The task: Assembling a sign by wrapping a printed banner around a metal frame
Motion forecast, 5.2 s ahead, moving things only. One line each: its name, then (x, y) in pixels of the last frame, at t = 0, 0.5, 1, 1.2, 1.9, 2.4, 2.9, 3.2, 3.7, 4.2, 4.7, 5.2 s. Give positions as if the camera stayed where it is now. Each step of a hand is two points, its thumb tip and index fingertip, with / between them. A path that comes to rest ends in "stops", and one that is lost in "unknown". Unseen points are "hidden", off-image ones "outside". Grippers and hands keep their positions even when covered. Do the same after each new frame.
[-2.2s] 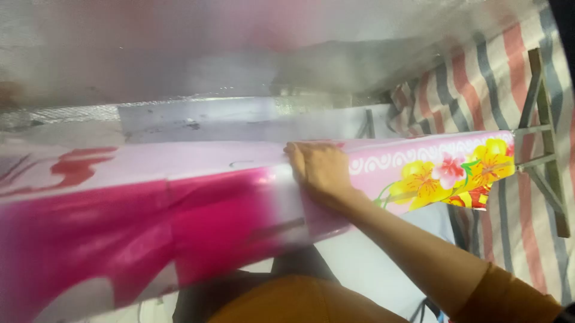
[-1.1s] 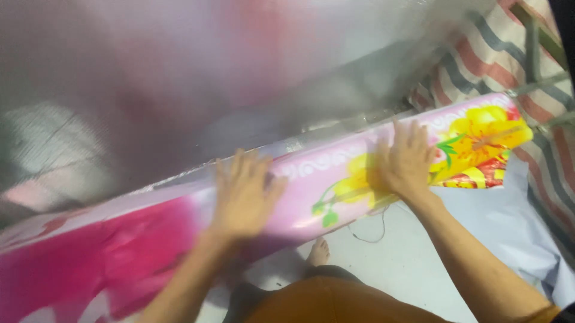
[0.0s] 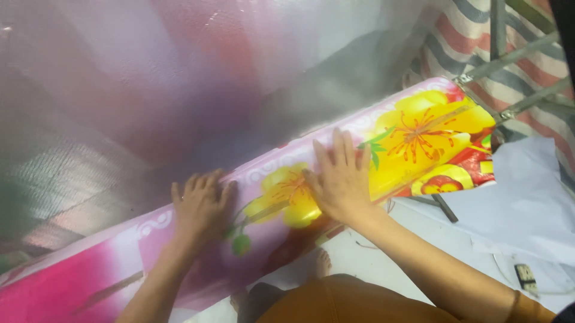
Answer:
pink floral printed banner: (265, 208) (300, 189) (347, 175) (345, 179) (340, 182) (310, 194) (303, 209) (301, 209) (298, 219) (311, 215) (306, 203) (305, 194)
left hand: (237, 182)/(225, 171) (291, 188)/(271, 155) (287, 179)/(271, 151) (285, 178)/(270, 152) (296, 173)/(280, 150) (293, 171)/(276, 151) (291, 172)/(276, 156) (285, 176)/(270, 153) (283, 178)/(262, 169) (289, 177)/(267, 165) (319, 180)/(295, 164) (307, 166)/(290, 160)
right hand: (305, 172)/(315, 141) (305, 167)/(320, 135) (315, 236)/(340, 201) (317, 232)/(333, 198) (333, 235)/(333, 198) (327, 237)/(331, 201) (328, 221)/(345, 190) (337, 215)/(351, 182) (358, 209)/(367, 176) (384, 198)/(395, 169) (459, 150)/(502, 140) (447, 149)/(502, 141)

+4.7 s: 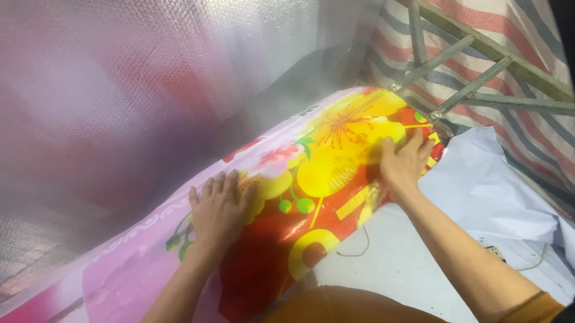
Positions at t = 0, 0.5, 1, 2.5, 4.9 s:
pink floral printed banner: (252, 211) (250, 203) (247, 202) (255, 205) (125, 303)
left hand: (255, 185)/(235, 174) (246, 174)/(234, 172) (256, 181)/(237, 175) (248, 176)/(243, 183) unknown
right hand: (386, 142)/(420, 129) (377, 143)/(419, 129) (397, 137)/(433, 131) (431, 132)/(439, 139) (222, 224)/(231, 181)

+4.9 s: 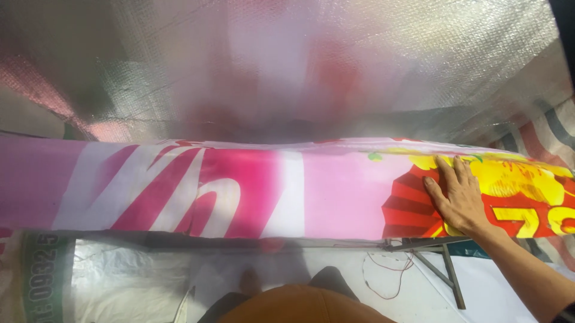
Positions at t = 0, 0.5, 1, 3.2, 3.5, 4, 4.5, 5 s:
pink floral printed banner: (287, 190) (290, 187) (290, 193) (271, 198) (268, 200) (254, 203) (253, 203) (255, 210)
right hand: (428, 179)/(437, 156) (428, 178)/(438, 156) (428, 181)/(438, 158) (424, 188)/(430, 162) (420, 187)/(428, 158) (268, 185)/(273, 154) (267, 187)/(274, 157) (268, 189)/(275, 159)

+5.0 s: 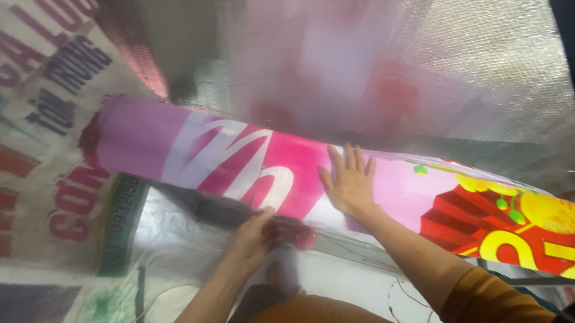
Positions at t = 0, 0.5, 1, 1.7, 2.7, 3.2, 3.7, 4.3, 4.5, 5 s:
pink floral printed banner: (305, 184) (302, 183) (263, 171) (253, 167) (252, 172) (260, 169) (277, 168) (277, 159) (310, 175) (365, 187)
left hand: (272, 209)/(271, 214) (206, 174)/(213, 191) (119, 147)/(132, 150) (111, 164)/(111, 155) (114, 180)/(120, 177) (126, 174)/(132, 173) (147, 192)/(152, 193) (259, 192)/(273, 183) (295, 205)/(315, 171) (313, 207)/(326, 173)
right hand: (320, 167)/(330, 146) (318, 168)/(328, 148) (311, 166)/(323, 144) (312, 175)/(323, 151) (302, 201)/(316, 174) (302, 197)/(318, 172) (305, 192)/(320, 171) (305, 191)/(337, 167) (322, 202)/(343, 172) (509, 224)/(544, 247)

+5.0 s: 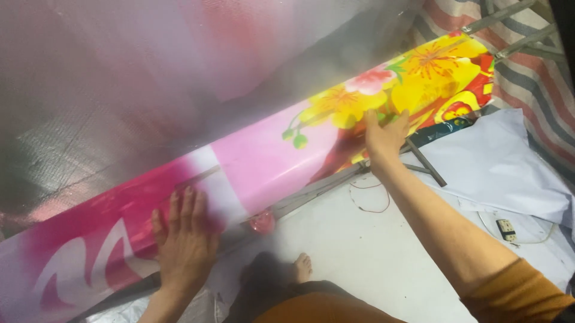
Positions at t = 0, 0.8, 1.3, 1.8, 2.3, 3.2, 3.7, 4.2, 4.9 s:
pink floral printed banner: (247, 175) (309, 132) (344, 109) (337, 134) (326, 139) (337, 143) (320, 145) (342, 132) (348, 131)
left hand: (218, 230)/(201, 193) (373, 149)/(379, 92) (386, 120)/(397, 90) (443, 103)/(435, 82) (408, 140)/(402, 138) (405, 162)/(399, 159) (382, 162)/(379, 162) (434, 135)/(419, 135) (426, 196)/(418, 192)
right hand: (370, 114)/(403, 111) (370, 120)/(386, 117) (435, 49)/(454, 22) (417, 48)/(412, 50) (431, 46)/(418, 50) (454, 50)/(442, 49) (440, 103)/(426, 74) (445, 100)/(432, 75) (482, 172)/(469, 177)

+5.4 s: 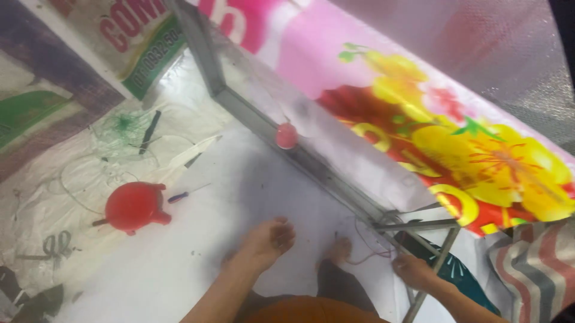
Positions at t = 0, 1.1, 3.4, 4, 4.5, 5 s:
left hand: (281, 225)/(285, 221) (126, 292)/(133, 276) outside outside outside outside
right hand: (394, 264)/(393, 262) outside outside outside outside outside

